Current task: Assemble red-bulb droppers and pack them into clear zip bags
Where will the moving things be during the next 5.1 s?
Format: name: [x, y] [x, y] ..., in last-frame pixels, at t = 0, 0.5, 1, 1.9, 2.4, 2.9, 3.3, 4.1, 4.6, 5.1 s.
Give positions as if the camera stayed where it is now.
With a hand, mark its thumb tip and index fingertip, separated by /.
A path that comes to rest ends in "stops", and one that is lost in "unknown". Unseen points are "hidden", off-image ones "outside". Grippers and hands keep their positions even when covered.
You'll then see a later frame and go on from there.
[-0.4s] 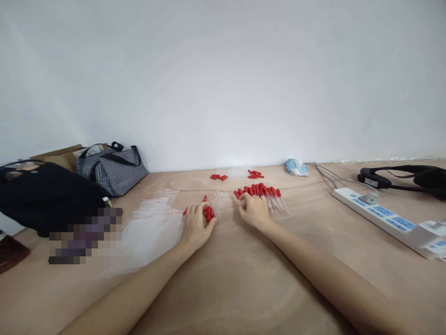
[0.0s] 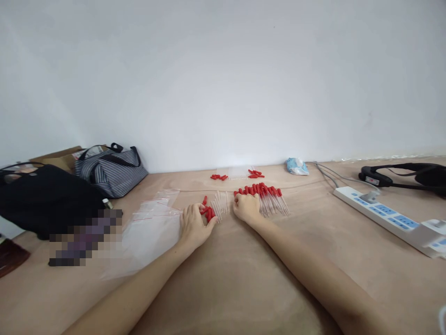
red rubber bulb: hidden [204, 214] [226, 229] [226, 231] [229, 235] [228, 238] [227, 223] [234, 194] stops
clear dropper tube: hidden [226, 199] [243, 207] [240, 230] [241, 235] [240, 237] [240, 229] [237, 205] stops
red rubber bulb: hidden hidden hidden hidden hidden hidden hidden hidden [201, 211] [221, 218]
clear dropper tube: hidden hidden hidden hidden hidden hidden hidden hidden [226, 201] [242, 207]
left hand: [213, 218]/[205, 210] [211, 216]/[206, 221] [226, 232]/[230, 225] [230, 231]/[234, 233] [231, 235]/[234, 237] [234, 238]/[237, 242] [228, 228]/[229, 218] [224, 230]/[216, 235] [203, 211]/[204, 210] [217, 217]/[219, 218]
right hand: [236, 203]/[236, 203] [227, 199]/[230, 201] [247, 209]/[245, 210] [249, 233]/[241, 233] [247, 235]/[244, 240] [245, 237]/[241, 240] [245, 229]/[243, 231] [235, 199]/[237, 201] [229, 201]/[232, 205] [241, 206]/[240, 207]

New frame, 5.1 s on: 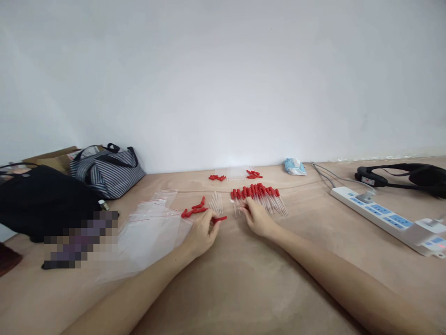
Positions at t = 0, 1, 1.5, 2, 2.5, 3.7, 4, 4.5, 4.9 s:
red rubber bulb: [220, 219] [227, 227] [227, 239] [226, 240] [228, 233] [262, 192] hidden hidden hidden
clear dropper tube: [240, 207] [241, 226] [240, 239] [238, 238] [237, 234] [265, 203] hidden hidden hidden
left hand: [215, 218]/[217, 219] [230, 231]/[236, 227] [233, 240]/[235, 242] [233, 239]/[235, 245] [228, 235]/[237, 225] [223, 232]/[225, 217] [208, 216]/[208, 214] [207, 218]/[207, 216] [202, 216]/[207, 209]
right hand: [239, 206]/[238, 207] [250, 232]/[242, 229] [250, 237]/[243, 237] [245, 238]/[241, 242] [244, 236]/[240, 236] [262, 198]/[260, 194] [245, 201]/[246, 203] [221, 203]/[223, 201] [228, 200]/[227, 201]

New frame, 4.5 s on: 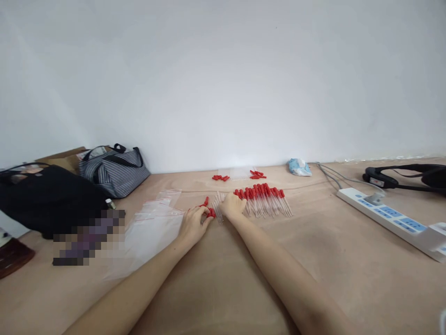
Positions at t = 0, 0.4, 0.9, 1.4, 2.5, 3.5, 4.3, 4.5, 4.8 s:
red rubber bulb: [207, 212] [207, 209] [232, 231] [231, 230] [232, 234] [235, 196] stops
clear dropper tube: [222, 203] [228, 197] [250, 226] [244, 229] [242, 234] [238, 208] stops
red rubber bulb: hidden [213, 213] [213, 213] [213, 213] [213, 213] [213, 213] [214, 212] [227, 222] [231, 230]
clear dropper tube: hidden hidden hidden hidden hidden hidden [224, 203] [240, 215] [252, 229]
left hand: [211, 217]/[211, 216] [206, 215]/[210, 209] [233, 233]/[234, 233] [234, 232]/[238, 231] [236, 235]/[239, 238] [223, 225]/[219, 229] [213, 217]/[214, 211] [222, 226]/[226, 222] [228, 233]/[232, 231]
right hand: [225, 202]/[227, 201] [231, 200]/[231, 201] [259, 231]/[253, 229] [254, 234]/[247, 232] [246, 237]/[243, 239] [238, 202]/[241, 205] [227, 205]/[230, 207] [245, 219]/[248, 222] [263, 230]/[266, 230]

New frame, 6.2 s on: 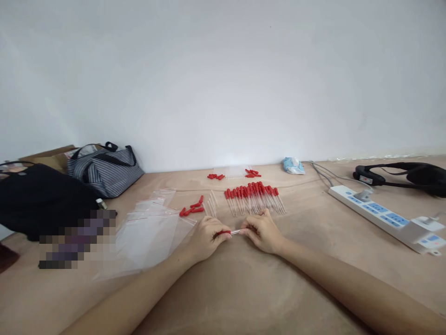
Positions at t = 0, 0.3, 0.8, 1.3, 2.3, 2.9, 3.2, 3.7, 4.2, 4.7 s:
red rubber bulb: [224, 233] [223, 234] [222, 229] [237, 194] hidden hidden hidden hidden hidden hidden
clear dropper tube: [236, 232] [236, 232] [233, 229] [238, 204] hidden hidden hidden hidden hidden hidden
red rubber bulb: [198, 210] [198, 210] [198, 210] [198, 210] [197, 210] [197, 203] [221, 228] [224, 231] [226, 227] [223, 233]
clear dropper tube: hidden hidden hidden hidden [211, 206] [220, 210] [246, 226] [242, 235] [240, 227] [237, 232]
left hand: [231, 234]/[231, 237] [232, 234]/[231, 238] [229, 231]/[230, 232] [215, 226]/[212, 230] [199, 211]/[200, 211] [201, 207]/[202, 200] [220, 230]/[221, 230] [226, 233]/[229, 234] [227, 230]/[233, 227] [229, 235]/[231, 238]
right hand: [241, 231]/[245, 233] [240, 231]/[243, 236] [237, 232]/[237, 235] [237, 199]/[237, 197] [210, 212]/[216, 213] [229, 214]/[233, 219] [260, 226]/[266, 228] [247, 236]/[252, 232] [245, 227]/[246, 230] [244, 232]/[247, 237]

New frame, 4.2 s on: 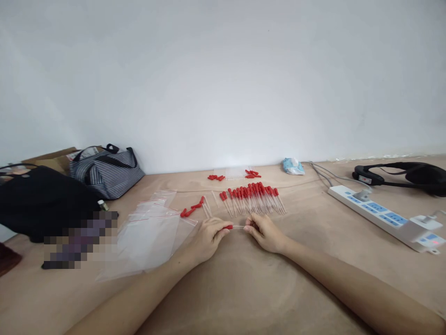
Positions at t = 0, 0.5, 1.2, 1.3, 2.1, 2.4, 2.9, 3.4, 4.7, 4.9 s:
red rubber bulb: [227, 227] [224, 233] [225, 238] [225, 234] [230, 194] [230, 194] hidden hidden hidden hidden
clear dropper tube: [240, 227] [238, 232] [237, 236] [235, 234] [232, 204] [231, 205] hidden hidden hidden hidden
red rubber bulb: [183, 213] [183, 213] [183, 213] [183, 213] [185, 212] [187, 211] [200, 213] [211, 213] [224, 231] [224, 233]
clear dropper tube: hidden hidden hidden hidden hidden hidden [216, 210] [239, 228] stops
left hand: [228, 230]/[234, 227] [230, 235]/[232, 238] [233, 238]/[234, 245] [230, 235]/[232, 240] [193, 212]/[189, 206] [193, 212]/[193, 211] [206, 215]/[209, 211] [215, 216]/[219, 211] [229, 233]/[230, 235] [230, 234]/[230, 236]
right hand: [245, 227]/[247, 230] [245, 232]/[248, 237] [240, 234]/[241, 239] [239, 233]/[240, 237] [233, 203]/[232, 202] [225, 204]/[227, 206] [219, 215]/[224, 217] [250, 228]/[251, 228] [244, 230]/[247, 234] [245, 229]/[248, 234]

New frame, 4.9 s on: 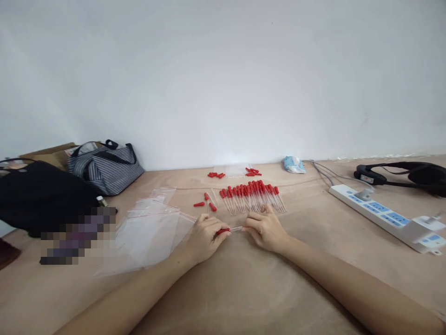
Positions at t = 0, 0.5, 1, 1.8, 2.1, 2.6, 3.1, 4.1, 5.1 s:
red rubber bulb: [222, 231] [223, 233] [225, 233] [241, 192] [240, 192] hidden hidden hidden hidden
clear dropper tube: [237, 229] [236, 230] [234, 232] [243, 202] [242, 202] hidden hidden hidden hidden
red rubber bulb: [199, 205] [199, 205] [199, 205] [199, 205] [199, 205] [198, 205] [208, 210] [223, 224] [224, 233]
clear dropper tube: [209, 208] [209, 208] [209, 208] [209, 208] [209, 208] [208, 210] [238, 228] [236, 224] [236, 231]
left hand: [228, 232]/[229, 234] [229, 233]/[230, 236] [230, 232]/[230, 236] [217, 224]/[216, 227] [217, 220]/[216, 221] [201, 206]/[202, 205] [212, 214]/[212, 210] [224, 225]/[227, 227] [228, 234]/[230, 239]
right hand: [244, 227]/[247, 232] [244, 229]/[245, 235] [240, 230]/[242, 236] [239, 196]/[240, 196] [235, 197]/[238, 200] [207, 213]/[214, 216] [249, 234]/[252, 233] [242, 224]/[245, 227] [239, 229]/[240, 235]

